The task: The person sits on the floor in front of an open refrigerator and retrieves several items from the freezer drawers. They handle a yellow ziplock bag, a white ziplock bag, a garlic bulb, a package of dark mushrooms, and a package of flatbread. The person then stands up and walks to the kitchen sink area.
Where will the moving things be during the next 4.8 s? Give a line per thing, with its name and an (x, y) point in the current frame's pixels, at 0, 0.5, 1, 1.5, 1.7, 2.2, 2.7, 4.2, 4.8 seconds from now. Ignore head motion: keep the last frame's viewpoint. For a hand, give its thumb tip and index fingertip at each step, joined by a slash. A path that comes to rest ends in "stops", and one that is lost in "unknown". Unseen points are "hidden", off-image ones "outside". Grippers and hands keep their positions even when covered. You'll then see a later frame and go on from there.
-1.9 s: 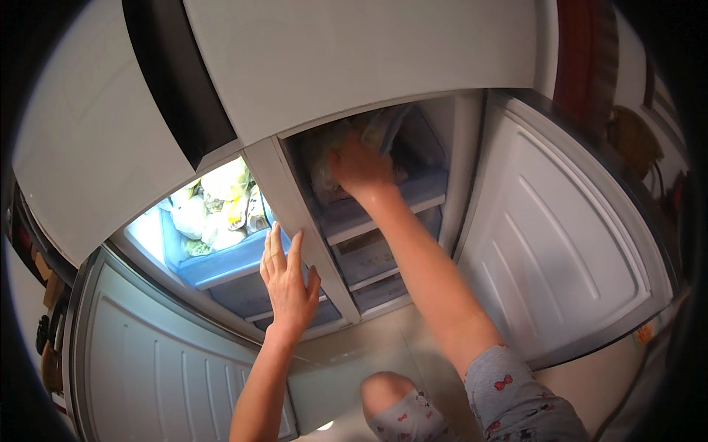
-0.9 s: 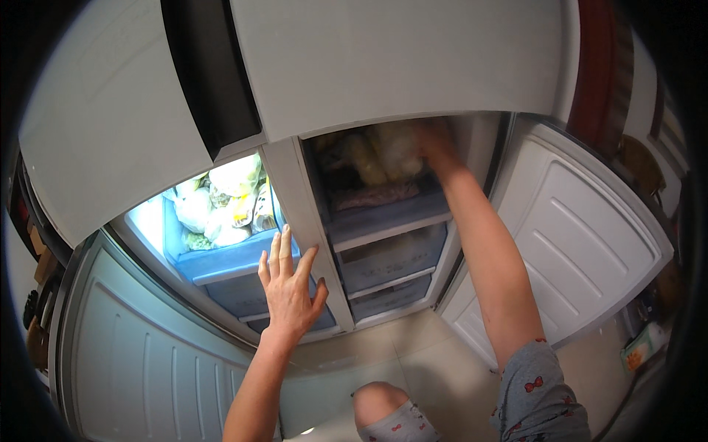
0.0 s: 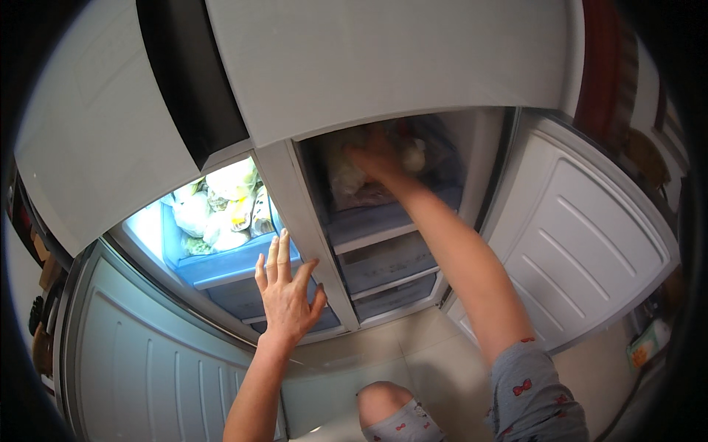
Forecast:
left lower freezer door: (157, 356) (157, 356) (157, 356) (157, 356) (155, 362) (208, 349) (233, 275) (206, 271) (206, 271)
white-fronted freezer drawer: (387, 256) (387, 256) (387, 256) (387, 256) (387, 256) (387, 256) (409, 252) (426, 290) (412, 291)
clear blue-zip bag of buns: (413, 152) (413, 152) (413, 152) (413, 152) (413, 152) (413, 152) (413, 152) (428, 163) (428, 154)
left hand: (314, 290)/(315, 264) (316, 292)/(313, 266) (274, 413)/(258, 394) outside outside (299, 422)/(256, 409) (311, 341)/(282, 311) (390, 351)/(386, 350) (391, 356)/(386, 336)
right hand: (347, 147)/(366, 127) (340, 94)/(351, 76) (355, 84)/(361, 83) (422, 91)/(403, 85) (416, 85)/(401, 82) (409, 251)/(404, 243) (404, 236)/(400, 228) (455, 169)/(456, 161) (477, 136)/(470, 140)

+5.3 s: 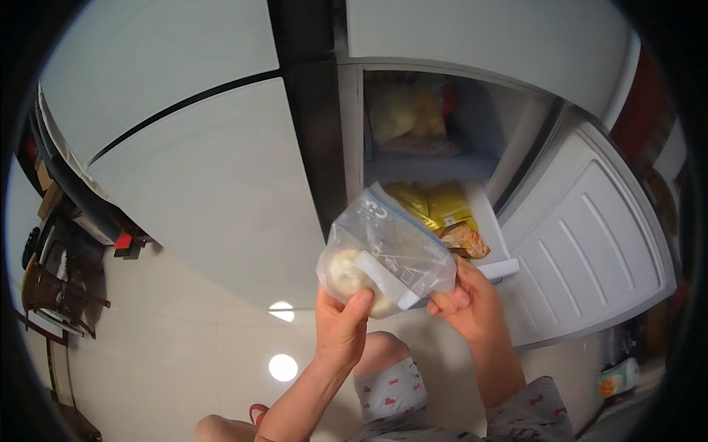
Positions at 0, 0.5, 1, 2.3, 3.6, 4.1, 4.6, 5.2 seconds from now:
white-fronted freezer drawer: (454, 238) (454, 238) (454, 238) (433, 244) (446, 230) stops
clear blue-zip bag of buns: (382, 254) (317, 310) (309, 375) (352, 342) (391, 291) (382, 285) (393, 284) (408, 273)
plastic bag of pale yellow corn: (393, 114) (393, 114) (393, 114) (393, 114) (393, 114) (395, 113) (383, 110) (451, 99)
left hand: (368, 292)/(353, 255) (303, 330)/(290, 292) (266, 335)/(299, 337) (347, 324)/(371, 323) (383, 249)/(409, 236) (375, 237)/(415, 231) (379, 236)/(418, 235) (388, 233)/(423, 235)
right hand: (463, 264)/(445, 264) (457, 306)/(459, 304) (477, 238)/(476, 232) (474, 298)/(485, 280) (475, 218)/(475, 203) (392, 127)/(396, 91) (384, 116)/(380, 99) (460, 80)/(459, 74)

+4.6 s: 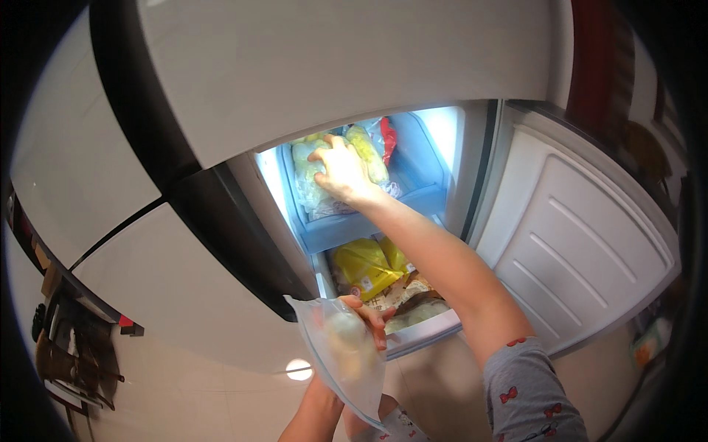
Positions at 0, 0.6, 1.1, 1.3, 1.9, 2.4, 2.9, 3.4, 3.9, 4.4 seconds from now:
clear blue-zip bag of buns: (343, 351) (358, 338) (357, 342) (358, 345) (358, 345) (361, 346) (363, 348) (397, 348) (390, 357) (391, 350)
plastic bag of pale yellow corn: (314, 171) (383, 137) (390, 142) (395, 143) stops
ziplock bag of yellowish food pieces: (311, 139) (311, 139) (311, 139) (311, 139) (311, 139) (328, 137) (343, 136) (358, 135) (357, 162) (356, 218)
left hand: (319, 309)/(357, 301) (332, 302)/(365, 298) (331, 301)/(364, 303) (330, 300)/(366, 304) (328, 302)/(364, 303) (332, 303)/(365, 299) (339, 305)/(368, 297) (367, 326)/(362, 283) (355, 311)/(362, 299) (333, 290)/(358, 268)
right hand: (320, 175)/(314, 158) (390, 113)/(390, 106) (384, 144)/(382, 138) (387, 149)/(383, 138) (354, 165)/(346, 155) (349, 170)/(345, 163) (342, 105)/(347, 89) (340, 111)/(345, 96) (407, 130)/(395, 129) (436, 189)/(422, 185)

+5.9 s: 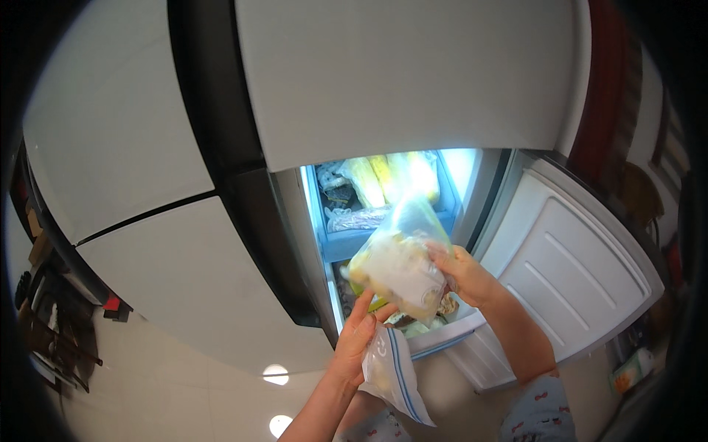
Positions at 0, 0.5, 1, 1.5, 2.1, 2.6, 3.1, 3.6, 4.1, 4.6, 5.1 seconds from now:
clear blue-zip bag of buns: (393, 372) (394, 370) (378, 383) (378, 363) (413, 304) (423, 303) (398, 305) (371, 351) (324, 360) (321, 371) (316, 371)
ziplock bag of yellowish food pieces: (400, 260) (370, 173) (335, 163) stops
left hand: (368, 313)/(377, 289) (371, 307)/(385, 285) (359, 319)/(377, 300) (348, 303)/(359, 285) (384, 316)/(382, 280) (412, 340)/(392, 285) (397, 335)/(364, 286) (347, 389)/(347, 390) (315, 397)/(328, 400) (335, 383)/(334, 378) (351, 377)/(351, 370)
right hand: (429, 255)/(412, 248) (389, 142)/(374, 147) (427, 245)/(418, 240) (429, 369)/(431, 362) (443, 324)/(425, 323) (456, 323)/(444, 314) (445, 322)/(442, 321) (363, 398)/(369, 393) (352, 398)/(359, 393) (357, 386)/(359, 377) (365, 363)/(367, 357)

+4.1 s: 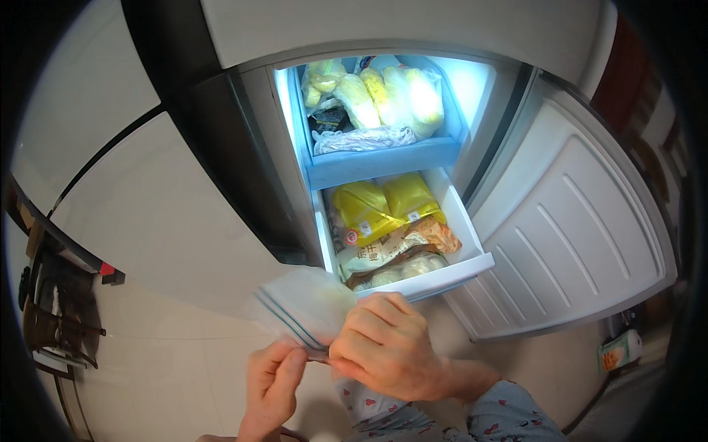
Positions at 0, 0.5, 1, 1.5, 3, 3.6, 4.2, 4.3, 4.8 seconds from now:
clear blue-zip bag of buns: (306, 307) (304, 320) (297, 321) (284, 306) (327, 283) (273, 272) (295, 250) (301, 258) (341, 312)
round white bun: hidden hidden hidden hidden (285, 281) (348, 281) (382, 290) (397, 287) (396, 304)
left hand: (297, 352)/(312, 355) (320, 334)/(319, 327) (338, 328)/(337, 319) (332, 316)/(331, 312) (287, 303)/(283, 271) (225, 288)/(243, 270) (270, 295)/(285, 262) (284, 303)/(292, 264) (333, 304)/(327, 296)
right hand: (338, 354)/(346, 350) (344, 338)/(346, 328) (354, 311)/(355, 305) (345, 301)/(340, 287) (378, 298)/(368, 279) (343, 310)/(335, 252) (353, 293)/(359, 268) (357, 281)/(364, 261) (359, 302)/(359, 293)

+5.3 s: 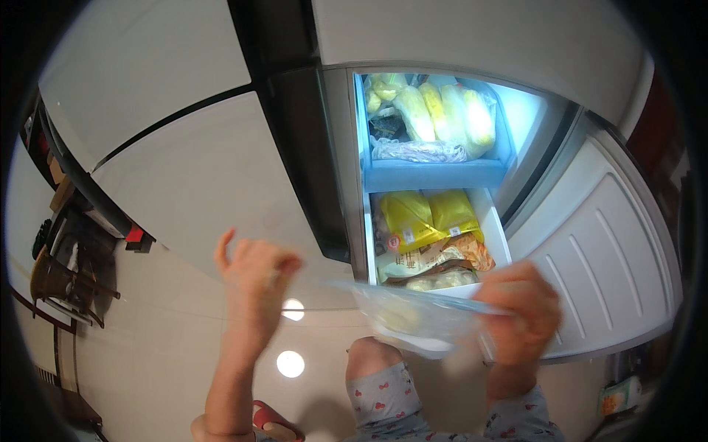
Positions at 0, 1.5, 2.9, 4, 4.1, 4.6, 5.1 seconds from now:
clear blue-zip bag of buns: (415, 315) (436, 335) (457, 338) (482, 339) (473, 324) (416, 154) (414, 116)
round white bun: hidden hidden hidden hidden (475, 360) (448, 180) (484, 286)
left hand: (289, 262)/(291, 264) (403, 325)/(402, 323) (414, 310)/(411, 277) (446, 346)/(451, 290) (464, 341)/(461, 288) (435, 291)/(416, 244) (417, 293)/(394, 243)
right hand: (475, 309)/(483, 295) (448, 318)/(454, 313) (448, 355)/(459, 346) (497, 344)/(480, 337) (478, 333)/(458, 332) (438, 150)/(430, 160) (504, 262)/(486, 240)

